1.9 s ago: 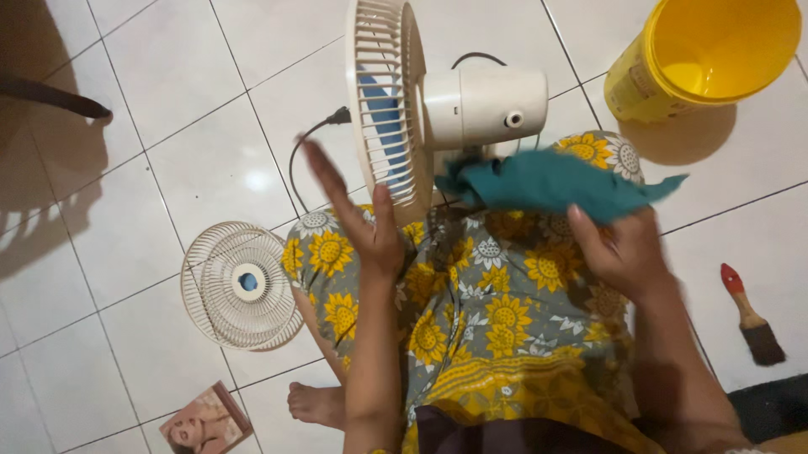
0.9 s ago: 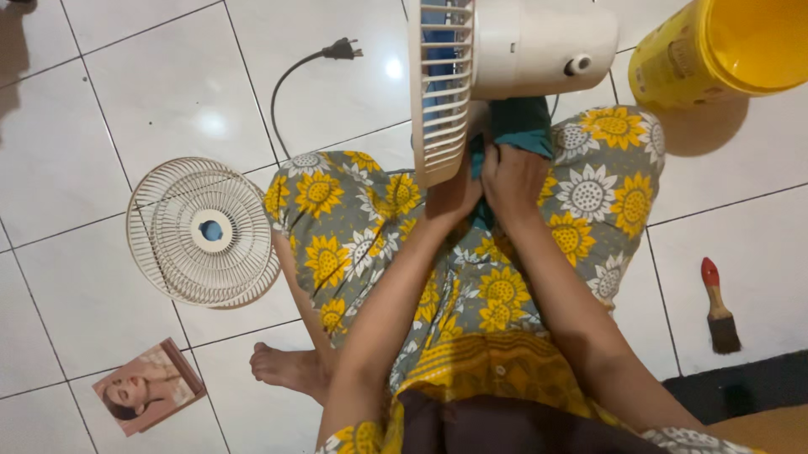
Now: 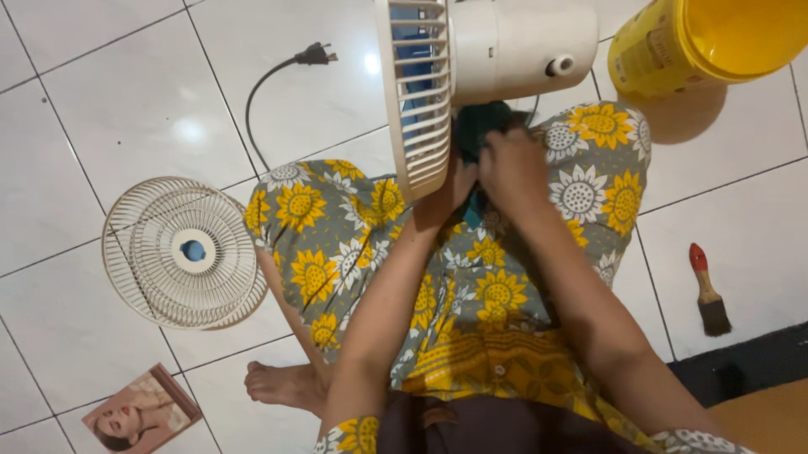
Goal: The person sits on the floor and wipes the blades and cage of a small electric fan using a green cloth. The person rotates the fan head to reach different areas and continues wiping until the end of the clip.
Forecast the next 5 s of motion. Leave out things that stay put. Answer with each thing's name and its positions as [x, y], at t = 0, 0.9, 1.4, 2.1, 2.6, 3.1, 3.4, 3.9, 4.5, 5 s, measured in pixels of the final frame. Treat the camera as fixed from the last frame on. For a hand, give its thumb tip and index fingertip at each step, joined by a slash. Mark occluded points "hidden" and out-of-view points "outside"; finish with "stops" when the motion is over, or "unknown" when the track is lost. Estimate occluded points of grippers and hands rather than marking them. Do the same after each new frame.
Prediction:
white electric fan with blue blades: [460, 63] [460, 63] [460, 63] [460, 63] [460, 63] [460, 63] [460, 63] [460, 63] [500, 18] [487, 17]
green cloth: [482, 129] [486, 127] [459, 106] [462, 86] [452, 89] [444, 93] [455, 86] [457, 93] [472, 164] [470, 159]
left hand: [477, 155]/[452, 107] [463, 146]/[450, 128] [449, 121]/[425, 99] [451, 105]/[426, 75] [451, 109]/[424, 75] [443, 95]/[408, 69] [451, 99]/[416, 69] [464, 121]/[426, 89] [394, 170]/[393, 157] [388, 166]/[386, 158]
right hand: [484, 148]/[487, 139] [506, 144]/[506, 143] [485, 101]/[473, 101] [483, 84]/[472, 82] [485, 81]/[471, 74] [481, 52]/[468, 53] [481, 75]/[481, 57] [483, 89]/[476, 82] [426, 160]/[426, 141] [425, 141]/[422, 137]

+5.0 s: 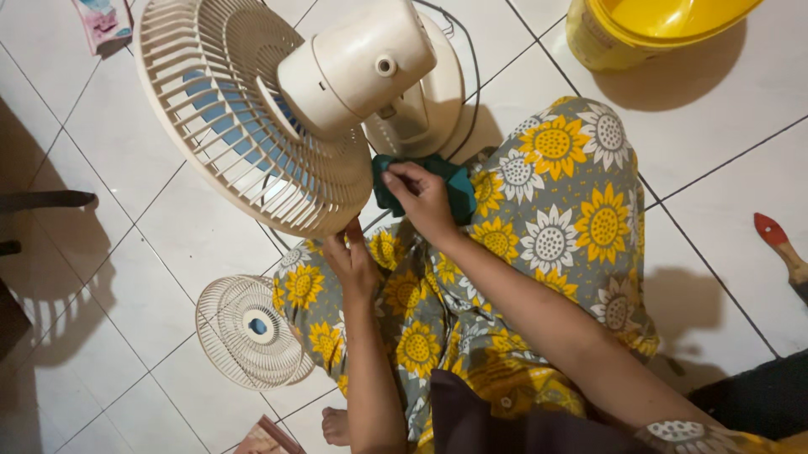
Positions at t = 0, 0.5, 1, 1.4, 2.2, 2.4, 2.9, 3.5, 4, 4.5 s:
white electric fan with blue blades: [303, 101] [298, 104] [299, 104] [304, 98] [312, 97] stops
green cloth: [439, 179] [402, 187] [402, 181] [431, 184] [445, 181] [447, 179] [451, 181] [452, 179] [452, 178] [418, 168]
right hand: [388, 179]/[387, 176] [379, 169]/[378, 166] [379, 171]/[380, 160] [385, 169]/[385, 164] [383, 184]/[386, 183] [384, 184]/[386, 183] [385, 185]/[389, 189] [387, 185]/[391, 187] [387, 185]/[392, 185] [377, 216]/[381, 206]

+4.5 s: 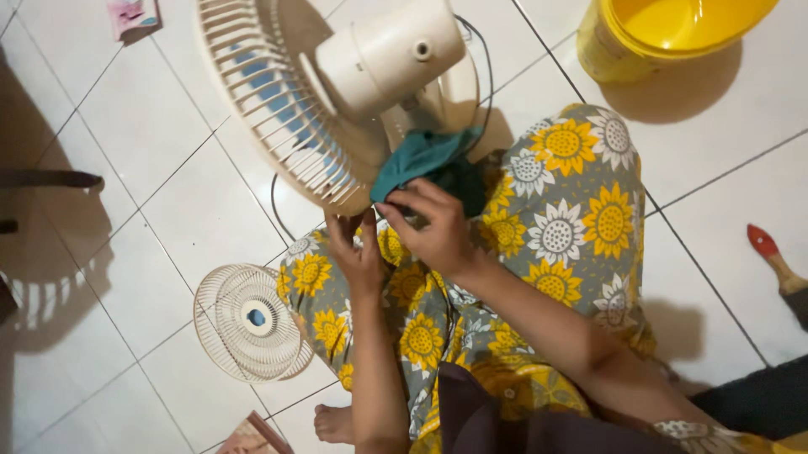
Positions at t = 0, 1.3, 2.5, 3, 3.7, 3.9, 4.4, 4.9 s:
white electric fan with blue blades: [338, 86] [342, 66] [460, 7] [394, 71] [334, 91] [346, 88] [325, 101] [334, 100]
green cloth: [427, 164] [356, 189] [489, 143] [474, 102] [455, 96] [462, 97] [400, 109] [447, 134]
left hand: [366, 215]/[352, 203] [380, 191]/[373, 183] [339, 58]/[328, 26] [356, 194]/[340, 182] [250, 142]/[267, 149] [264, 130]/[281, 144] [455, 208]/[418, 163] [458, 216]/[437, 165]
right hand: [385, 209]/[389, 199] [352, 175]/[360, 181] [593, 45]/[613, 39] outside outside outside [348, 10]/[347, 12] [389, 58]/[366, 56]

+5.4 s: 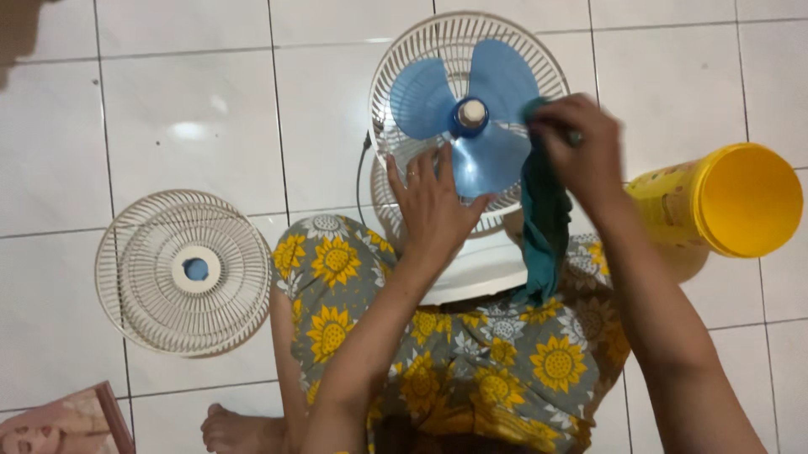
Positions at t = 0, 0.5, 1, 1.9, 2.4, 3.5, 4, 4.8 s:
white electric fan with blue blades: [468, 145] [468, 142] [466, 141] [470, 145] [468, 143] [473, 137] [480, 146] [483, 134]
green cloth: [543, 214] [541, 203] [536, 214] [538, 231] [542, 203] [526, 210] [520, 183] [583, 63]
left hand: [493, 200]/[444, 148] [469, 190]/[452, 154] [479, 192]/[447, 176] [483, 193]/[451, 168] [483, 195]/[451, 164] [489, 203]/[452, 169] [479, 204]/[457, 200] [469, 157]/[398, 110]
right hand: [539, 137]/[533, 121] [488, 181]/[475, 167] [508, 122]/[507, 118] [490, 182]/[483, 175] [519, 116]/[521, 109] [455, 124]/[452, 117] [511, 211]/[503, 176] [583, 15]/[583, 9]

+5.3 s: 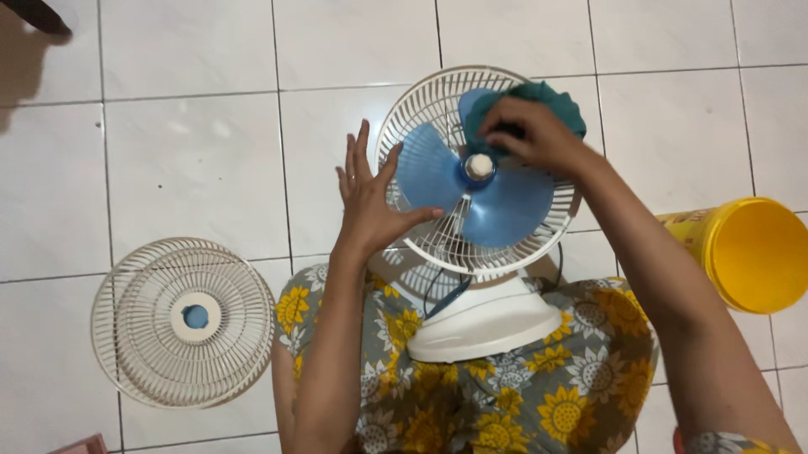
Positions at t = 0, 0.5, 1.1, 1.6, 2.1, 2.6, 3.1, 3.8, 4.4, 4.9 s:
green cloth: [537, 106] [538, 96] [540, 113] [536, 114] [544, 110] [513, 92] [552, 125] [513, 276] [512, 266] [537, 253]
right hand: [490, 132]/[487, 123] [471, 105]/[468, 97] [485, 135]/[485, 128] [514, 165]/[506, 160] [466, 111]/[464, 104] [500, 120]/[501, 111] [564, 161]/[567, 155] [466, 188]/[481, 180] [509, 175]/[502, 166] [454, 229]/[458, 209]

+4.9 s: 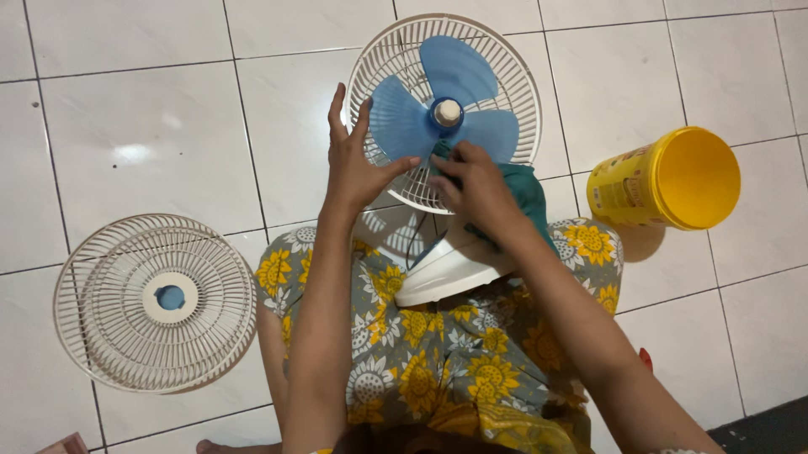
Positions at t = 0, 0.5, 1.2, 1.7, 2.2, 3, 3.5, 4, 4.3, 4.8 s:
green cloth: [518, 195] [506, 200] [468, 208] [439, 210] [445, 205] [470, 197] [473, 193] [454, 205] [454, 207] [480, 184]
left hand: [420, 165]/[369, 100] [420, 168]/[370, 100] [413, 178]/[371, 100] [411, 186]/[380, 109] [412, 197]/[387, 132] [405, 142]/[392, 147] [403, 147]/[390, 154] stops
right hand: [437, 183]/[439, 163] [466, 197]/[467, 190] [395, 136]/[397, 131] [398, 164]/[403, 157] [392, 151]/[396, 144] [474, 127]/[479, 121] [483, 117]/[488, 115] [458, 142]/[462, 137] [466, 152]/[467, 146] [499, 130]/[502, 126]

